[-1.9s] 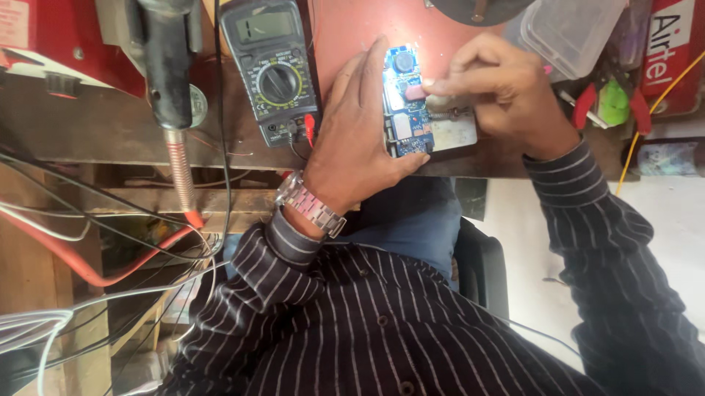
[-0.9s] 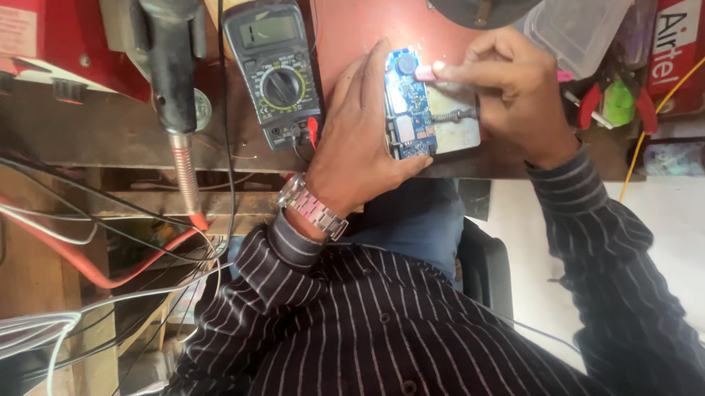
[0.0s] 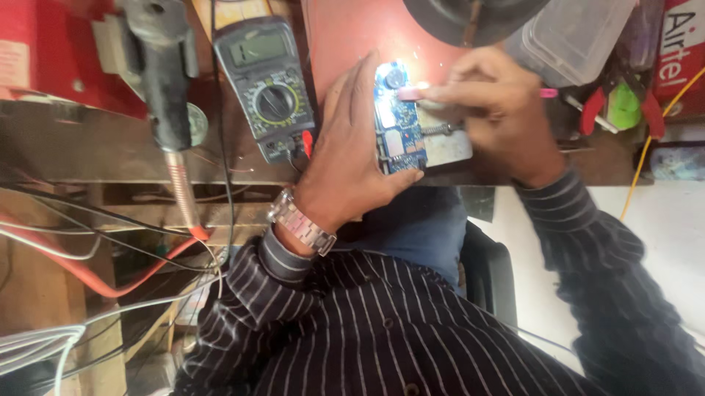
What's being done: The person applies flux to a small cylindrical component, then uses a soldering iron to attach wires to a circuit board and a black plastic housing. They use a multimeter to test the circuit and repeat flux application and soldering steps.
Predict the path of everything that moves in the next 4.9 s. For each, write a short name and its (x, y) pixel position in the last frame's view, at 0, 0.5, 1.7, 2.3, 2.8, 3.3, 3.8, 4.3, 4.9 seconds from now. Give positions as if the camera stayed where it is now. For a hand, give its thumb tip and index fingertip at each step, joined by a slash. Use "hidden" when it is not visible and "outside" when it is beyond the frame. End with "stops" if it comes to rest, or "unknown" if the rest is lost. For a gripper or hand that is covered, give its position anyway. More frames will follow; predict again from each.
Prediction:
pink toothbrush: (477, 93) (487, 89) (535, 96) hidden hidden hidden hidden (491, 261) (492, 265)
brown bottle with label: (680, 163) (680, 163) (680, 163) (680, 163) (697, 169) (698, 172) (677, 178) hidden hidden
left hand: (416, 174)/(369, 52) (415, 177)/(371, 56) (416, 175)/(372, 54) (413, 175)/(374, 55) (412, 175)/(370, 52) (416, 175)/(368, 51) (438, 194)/(390, 88) (479, 273)/(495, 232) (477, 244)/(485, 214)
right hand: (459, 108)/(429, 91) (459, 99)/(431, 89) (518, 107)/(479, 86) outside (690, 152)/outside (683, 142)/outside (630, 170)/(659, 166) (421, 242)/(445, 203) (428, 226)/(454, 203)

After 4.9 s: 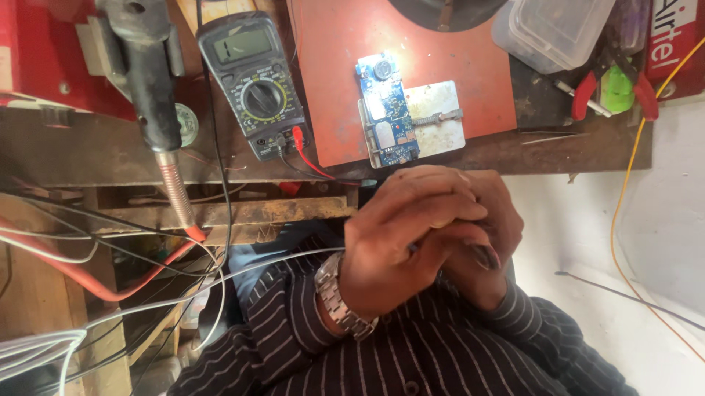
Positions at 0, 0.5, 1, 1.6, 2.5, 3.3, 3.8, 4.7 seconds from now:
pink toothbrush: (487, 253) (483, 247) (492, 221) (523, 124) (514, 117) (520, 258) (508, 262) (528, 264)
brown bottle with label: hidden hidden (455, 170) (480, 79) (473, 63) (479, 212) (474, 223) (465, 241)
gold bottle cap: hidden (431, 215) (370, 187) (320, 172) (337, 162) (448, 246) (440, 265) (475, 251)
left hand: (468, 231)/(474, 200) (465, 239)/(452, 191) (445, 192)/(370, 165) (347, 172)/(331, 152) (371, 172)/(351, 142) (471, 281)/(450, 218) (414, 268)/(480, 251) (497, 286)/(487, 205)
right hand: (422, 217)/(447, 192) (416, 221)/(441, 173) (444, 186)/(477, 136) (450, 104)/(457, 61) (449, 89)/(444, 47) (441, 246)/(469, 171) (415, 257)/(437, 191) (453, 274)/(461, 206)

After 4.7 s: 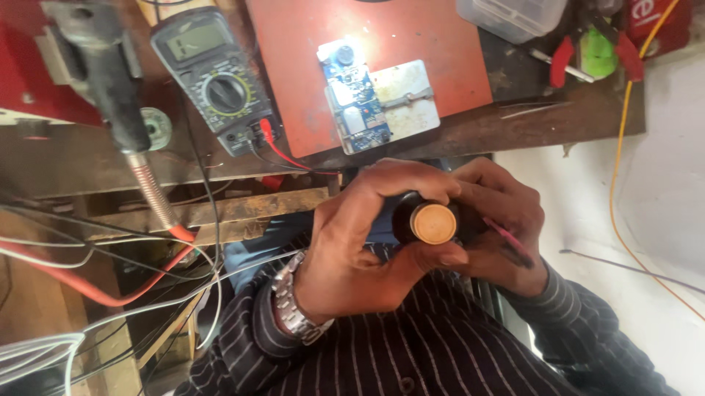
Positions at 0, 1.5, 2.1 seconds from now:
pink toothbrush: (504, 236) hidden (435, 109)
brown bottle with label: (432, 217) (636, 92) (636, 92)
left hand: (462, 257)/(439, 175) (387, 150)/(317, 43) (373, 159)/(311, 53)
right hand: (430, 253)/(435, 184) (668, 145)/(670, 175) (403, 120)/(374, 83)

